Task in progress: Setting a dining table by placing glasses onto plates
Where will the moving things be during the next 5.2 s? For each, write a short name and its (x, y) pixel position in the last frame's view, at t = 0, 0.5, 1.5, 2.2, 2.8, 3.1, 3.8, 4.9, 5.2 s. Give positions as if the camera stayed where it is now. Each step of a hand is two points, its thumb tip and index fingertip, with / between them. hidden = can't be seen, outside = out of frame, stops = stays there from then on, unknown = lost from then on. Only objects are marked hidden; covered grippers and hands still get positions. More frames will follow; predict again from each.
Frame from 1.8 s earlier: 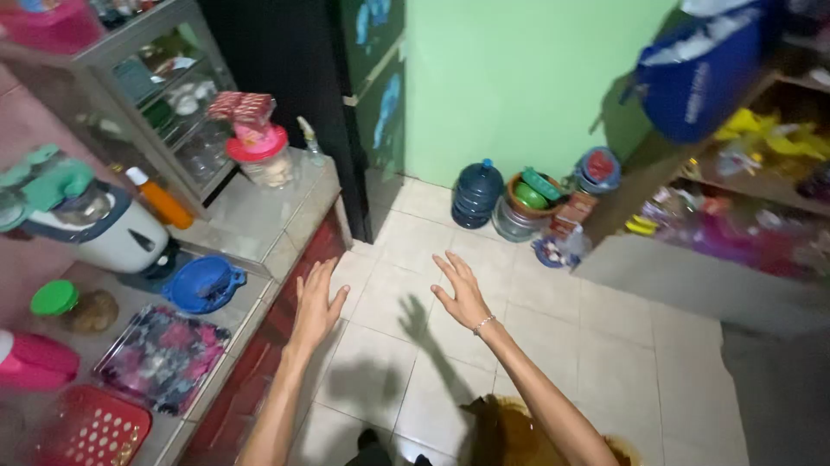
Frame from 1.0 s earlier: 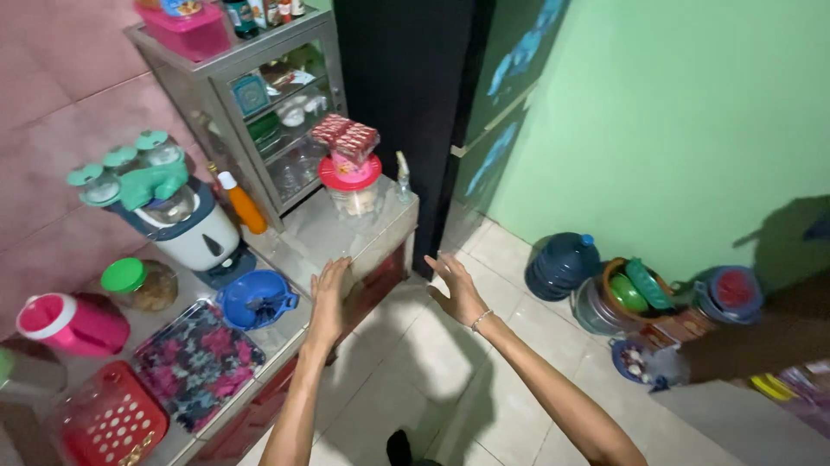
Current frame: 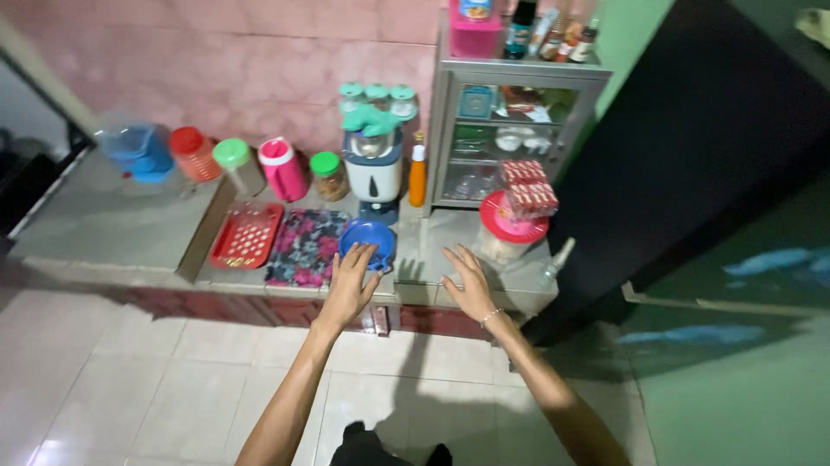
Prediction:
clear glass mug: (255, 216) (255, 216) (255, 216) (255, 233) (256, 237) (243, 219) (220, 137) (312, 160) (319, 149)
mint green cloth: (371, 122) (371, 122) (371, 122) (371, 122) (371, 122) (371, 122) (371, 122) (371, 122) (390, 136)
left hand: (380, 277)/(378, 247) (343, 268)/(334, 243) (244, 228)/(228, 207) (251, 218)/(241, 222) (235, 218)/(240, 227) (227, 197)/(233, 213) (201, 126)/(194, 125) (291, 155)/(291, 158) (301, 140)/(302, 143)
right hand: (444, 280)/(442, 249) (399, 256)/(390, 229) (279, 217)/(268, 197) (259, 232)/(255, 222) (268, 235)/(258, 227) (261, 220)/(247, 209) (235, 127)/(230, 106) (336, 126)/(334, 116) (393, 145)/(390, 132)

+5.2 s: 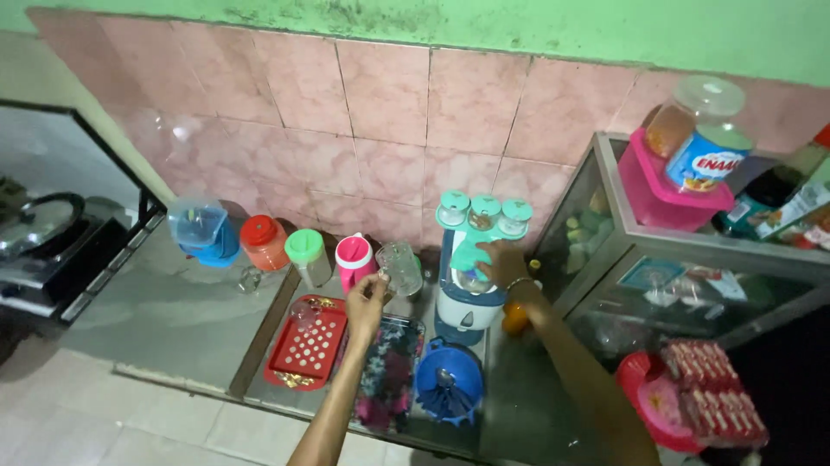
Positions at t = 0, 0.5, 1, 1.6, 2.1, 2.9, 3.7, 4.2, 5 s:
clear glass mug: (399, 268) (401, 267) (402, 265) (370, 287) (350, 295) (368, 293) (355, 317) hidden hidden
mint green cloth: (475, 252) (414, 243) (414, 247) (390, 286) (374, 299) (369, 307) (393, 323) (365, 310) (352, 323)
left hand: (385, 276)/(386, 277) (405, 271)/(406, 269) (407, 279)/(409, 281) (376, 307)/(380, 310) (354, 314)/(360, 316) (369, 331)/(356, 315) (372, 340)/(355, 335) (367, 332)/(356, 330) (353, 349)/(347, 325)
right hand: (478, 263)/(475, 247) (428, 260)/(415, 241) (433, 255)/(414, 243) (402, 311)/(385, 299) (388, 319)/(370, 315) (383, 317)/(370, 305) (395, 331)/(377, 331) (387, 318)/(350, 308) (381, 348)/(339, 323)

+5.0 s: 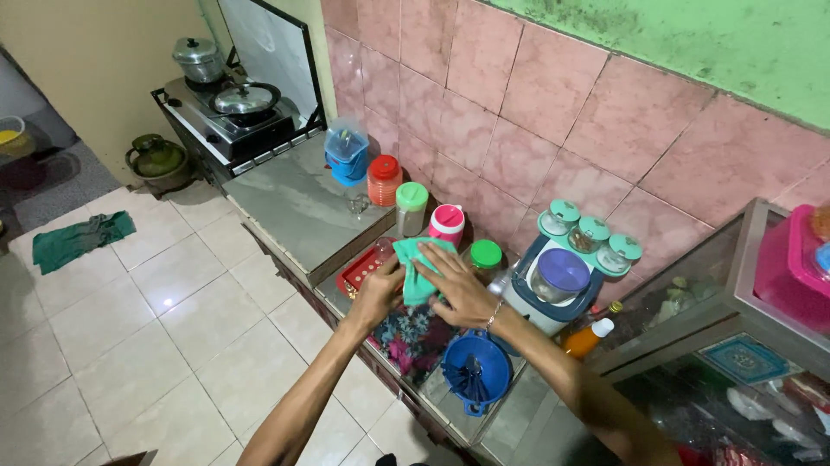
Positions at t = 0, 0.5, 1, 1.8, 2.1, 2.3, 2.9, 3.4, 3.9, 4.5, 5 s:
clear glass mug: hidden hidden hidden (403, 274) (402, 268) (406, 267) (418, 266) (428, 257) (425, 249) (426, 265) (418, 261)
mint green cloth: (419, 267) (412, 252) (417, 261) (414, 260) (423, 266) (423, 265) (446, 261) (450, 259) (447, 250) (451, 259) (448, 268)
left hand: (409, 297)/(414, 273) (414, 292)/(412, 278) (414, 296)/(411, 286) (409, 298)/(405, 288) (403, 291)/(394, 280) (416, 289)/(405, 280) (413, 292)/(405, 283) (415, 274)/(418, 278) (420, 260)/(427, 276) (424, 284)/(419, 287) (418, 284)/(417, 284)
right hand: (432, 301)/(408, 260) (417, 272)/(403, 254) (427, 278)/(411, 261) (419, 268)/(406, 253) (428, 274)/(417, 256) (412, 285)/(403, 277) (446, 269)/(434, 247) (454, 261)/(449, 235) (448, 262)/(445, 239) (440, 276)/(435, 274) (448, 288)/(442, 266)

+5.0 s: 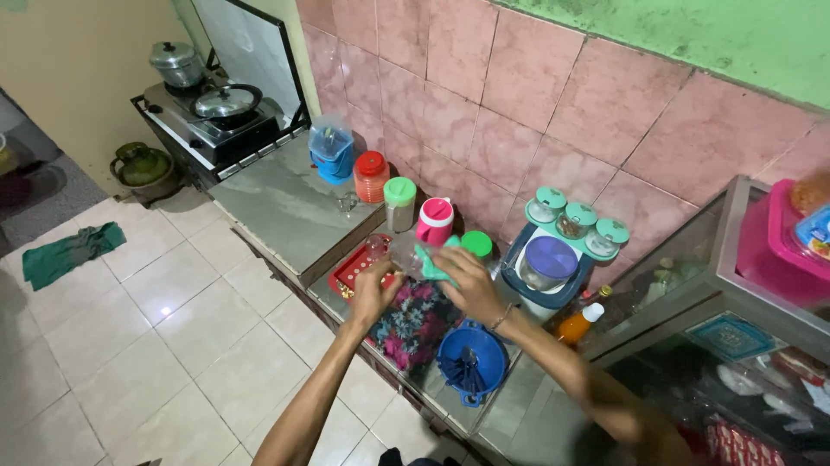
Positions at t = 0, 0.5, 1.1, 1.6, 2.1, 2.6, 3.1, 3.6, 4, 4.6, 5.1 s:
clear glass mug: (406, 255) (411, 244) (389, 256) (373, 243) (368, 239) (362, 235) (375, 243) (372, 243) (398, 235) (423, 243) (471, 242)
mint green cloth: (436, 260) (426, 234) (405, 255) (400, 249) (365, 253) (382, 249) (411, 250) (393, 240) (427, 233) (445, 245) (539, 227)
left hand: (407, 277)/(406, 278) (416, 265)/(413, 266) (398, 261)/(393, 257) (374, 264)/(372, 259) (366, 274)/(362, 265) (357, 253)/(355, 250) (372, 265)/(368, 262) (382, 267)/(378, 262) (385, 252)/(389, 256) (414, 255)/(419, 264) (458, 255)/(458, 265)
right hand: (437, 280)/(430, 258) (435, 248)/(423, 225) (399, 278)/(394, 247) (398, 266)/(383, 256) (362, 253)/(348, 250) (380, 258)/(354, 242) (397, 248)/(407, 252) (407, 250)/(388, 225) (424, 250)/(438, 216) (446, 254)/(454, 222) (551, 248)/(553, 222)

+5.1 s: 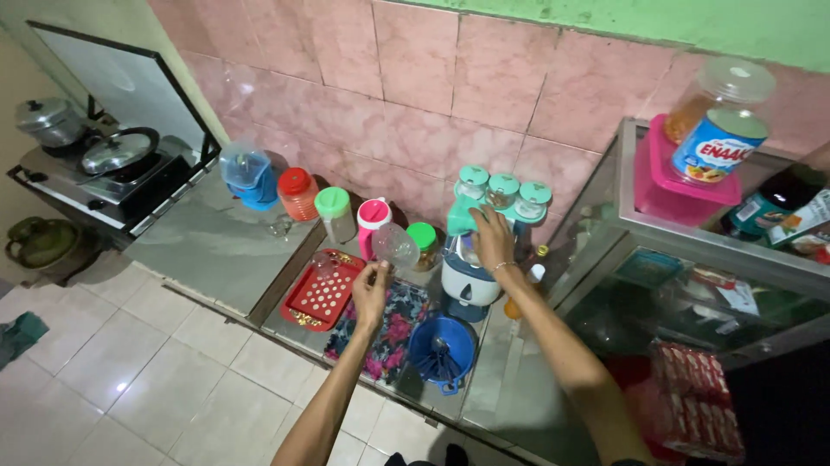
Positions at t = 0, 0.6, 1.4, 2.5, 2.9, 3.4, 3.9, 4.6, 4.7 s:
clear glass mug: (396, 246) (408, 243) (351, 294) (103, 463) outside outside outside outside outside
mint green cloth: (464, 215) (481, 243) (481, 243) (481, 243) hidden hidden hidden hidden hidden
left hand: (385, 262)/(389, 272) (400, 260)/(403, 269) (340, 314)/(322, 277) outside outside outside outside outside outside
right hand: (475, 235)/(471, 210) (422, 269)/(424, 233) (356, 318)/(358, 268) (143, 443)/(122, 428) outside outside outside outside outside

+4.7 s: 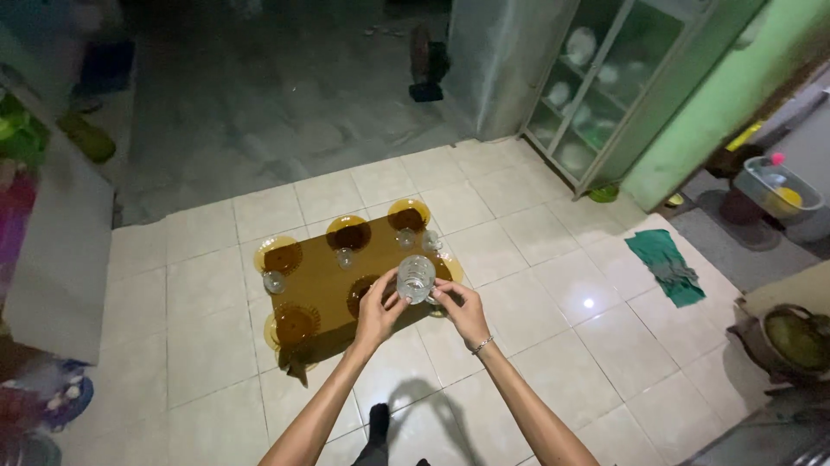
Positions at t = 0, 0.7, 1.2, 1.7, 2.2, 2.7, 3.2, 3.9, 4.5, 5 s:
clear glass mug: (415, 278) (378, 217) (359, 194) (359, 184) (353, 202) (348, 232) (346, 241) stops
left hand: (410, 301)/(397, 270) (376, 238)/(363, 209) (359, 214)/(343, 188) (362, 202)/(343, 180) (357, 213)/(342, 200) (347, 245)/(339, 233) (348, 257)/(339, 242) stops
right hand: (432, 291)/(432, 290) (397, 226)/(394, 228) (374, 200)/(374, 199) (375, 189)/(374, 190) (369, 202)/(367, 203) (360, 234)/(360, 233) (358, 238)/(356, 238) stops

